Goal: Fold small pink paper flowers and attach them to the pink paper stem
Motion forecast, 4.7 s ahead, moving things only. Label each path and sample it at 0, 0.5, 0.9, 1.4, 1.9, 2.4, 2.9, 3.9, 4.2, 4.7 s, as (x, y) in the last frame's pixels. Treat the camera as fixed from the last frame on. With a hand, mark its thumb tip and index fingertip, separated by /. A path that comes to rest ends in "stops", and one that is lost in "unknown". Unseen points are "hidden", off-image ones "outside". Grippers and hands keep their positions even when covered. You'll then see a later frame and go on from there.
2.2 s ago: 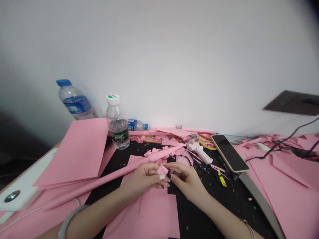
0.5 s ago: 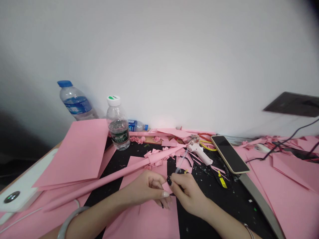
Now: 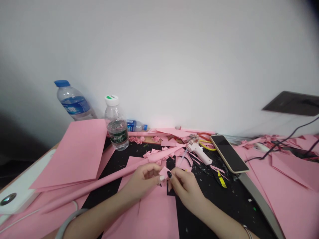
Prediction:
small folded pink paper: (164, 173) (164, 173) (163, 175) (165, 175) (165, 175) (162, 175) (160, 172) (165, 180) (165, 187) (167, 180)
left hand: (169, 178)/(165, 177) (167, 177)/(167, 179) (168, 175)/(167, 175) (169, 176)/(165, 176) (168, 174)/(170, 176) (165, 172)/(165, 174) (164, 171)/(165, 170) (170, 181)/(169, 183) (171, 188)/(167, 192) (169, 179)/(166, 182)
right hand: (170, 174)/(169, 185) (169, 177)/(161, 167) (171, 174)/(161, 168) (173, 174)/(164, 171) (172, 173)/(165, 172) (171, 176)/(163, 173) (173, 181)/(159, 167) (173, 174)/(173, 181) (168, 180)/(176, 193) (172, 173)/(181, 186)

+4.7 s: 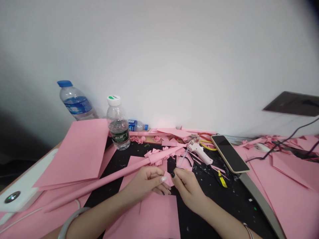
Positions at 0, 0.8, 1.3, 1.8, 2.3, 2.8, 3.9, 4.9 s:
small folded pink paper: (168, 179) (165, 172) (165, 172) (164, 172) (164, 172) (166, 171) (163, 177) (164, 176)
left hand: (169, 178)/(167, 182) (163, 171)/(167, 170) (162, 173)/(169, 171) (163, 172)/(169, 177) (158, 173)/(167, 177) (163, 173)/(166, 175) (164, 171)/(157, 189) (166, 174)/(159, 188)
right hand: (173, 173)/(182, 185) (172, 174)/(170, 184) (171, 177)/(164, 180) (171, 176)/(164, 180) (170, 180)/(162, 183) (169, 175)/(167, 182) (166, 175)/(169, 180) (166, 175)/(169, 181)

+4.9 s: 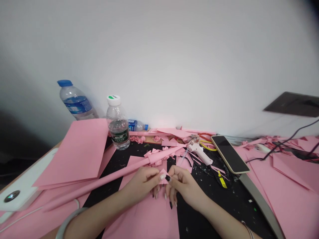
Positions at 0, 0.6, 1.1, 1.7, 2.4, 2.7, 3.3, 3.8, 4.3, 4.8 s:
left hand: (166, 174)/(159, 189) (166, 177)/(161, 189) (163, 174)/(154, 188) (164, 174)/(162, 187) (161, 176)/(159, 189) (161, 176)/(154, 190) (162, 173)/(159, 188) (166, 176)/(168, 183) (168, 175)/(164, 188) (167, 171)/(168, 173)
right hand: (166, 175)/(169, 181) (165, 175)/(168, 180) (167, 185)/(169, 190) (169, 174)/(168, 190) (170, 178)/(163, 170) (170, 177)/(161, 170) (170, 179)/(162, 169) (175, 172)/(166, 169) (172, 174)/(165, 176) (172, 182)/(161, 170)

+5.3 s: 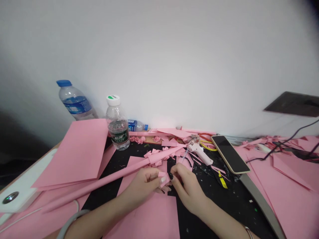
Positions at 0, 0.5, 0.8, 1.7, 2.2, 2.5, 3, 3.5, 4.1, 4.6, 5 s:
small folded pink paper: (164, 179) (165, 185) (167, 177) (164, 174) (164, 173) (163, 174) (163, 175) (161, 175) (163, 177) stops
left hand: (170, 179)/(168, 184) (170, 185)/(168, 192) (168, 177)/(167, 176) (162, 174)/(168, 169) (160, 175)/(169, 175) (160, 178)/(169, 172) (159, 174)/(165, 181) (159, 166)/(160, 175) (164, 173)/(158, 187) (164, 177)/(158, 187) (166, 171)/(163, 184)
right hand: (172, 175)/(171, 179) (169, 177)/(176, 190) (172, 173)/(179, 185) (170, 178)/(165, 181) (170, 177)/(166, 181) (169, 181)/(164, 185) (169, 182)/(164, 185) (168, 180)/(164, 183) (166, 176)/(165, 179) (166, 176)/(165, 179) (167, 174)/(167, 176)

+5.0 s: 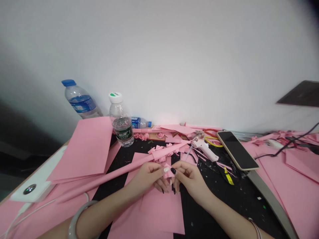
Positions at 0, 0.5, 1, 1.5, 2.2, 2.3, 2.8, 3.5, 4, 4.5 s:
right hand: (171, 170)/(171, 172) (171, 170)/(171, 172) (170, 170)/(171, 172) (171, 170)/(171, 173) (170, 170)/(171, 174) (170, 170)/(171, 174) (169, 170)/(171, 175) (170, 169)/(174, 178) (173, 169)/(176, 177) (171, 175)/(170, 169)

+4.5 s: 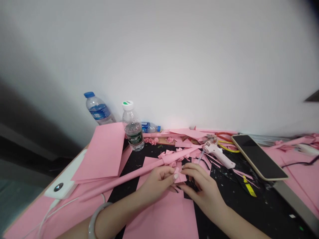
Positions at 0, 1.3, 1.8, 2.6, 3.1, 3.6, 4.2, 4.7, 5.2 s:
small folded pink paper: (179, 175) (178, 183) (180, 185) (180, 183) (179, 184) (182, 183) (180, 178) stops
left hand: (183, 175)/(180, 182) (182, 178)/(181, 185) (184, 180)/(182, 187) (185, 181)/(181, 186) (186, 181)/(182, 188) (184, 181)/(183, 187) (182, 177)/(179, 177) stops
right hand: (182, 182)/(181, 175) (184, 177)/(186, 184) (186, 178)/(188, 184) (185, 177)/(191, 189) (184, 178)/(189, 190) (188, 175)/(188, 180) (186, 174)/(189, 181) (185, 177)/(187, 179) (186, 176)/(191, 184)

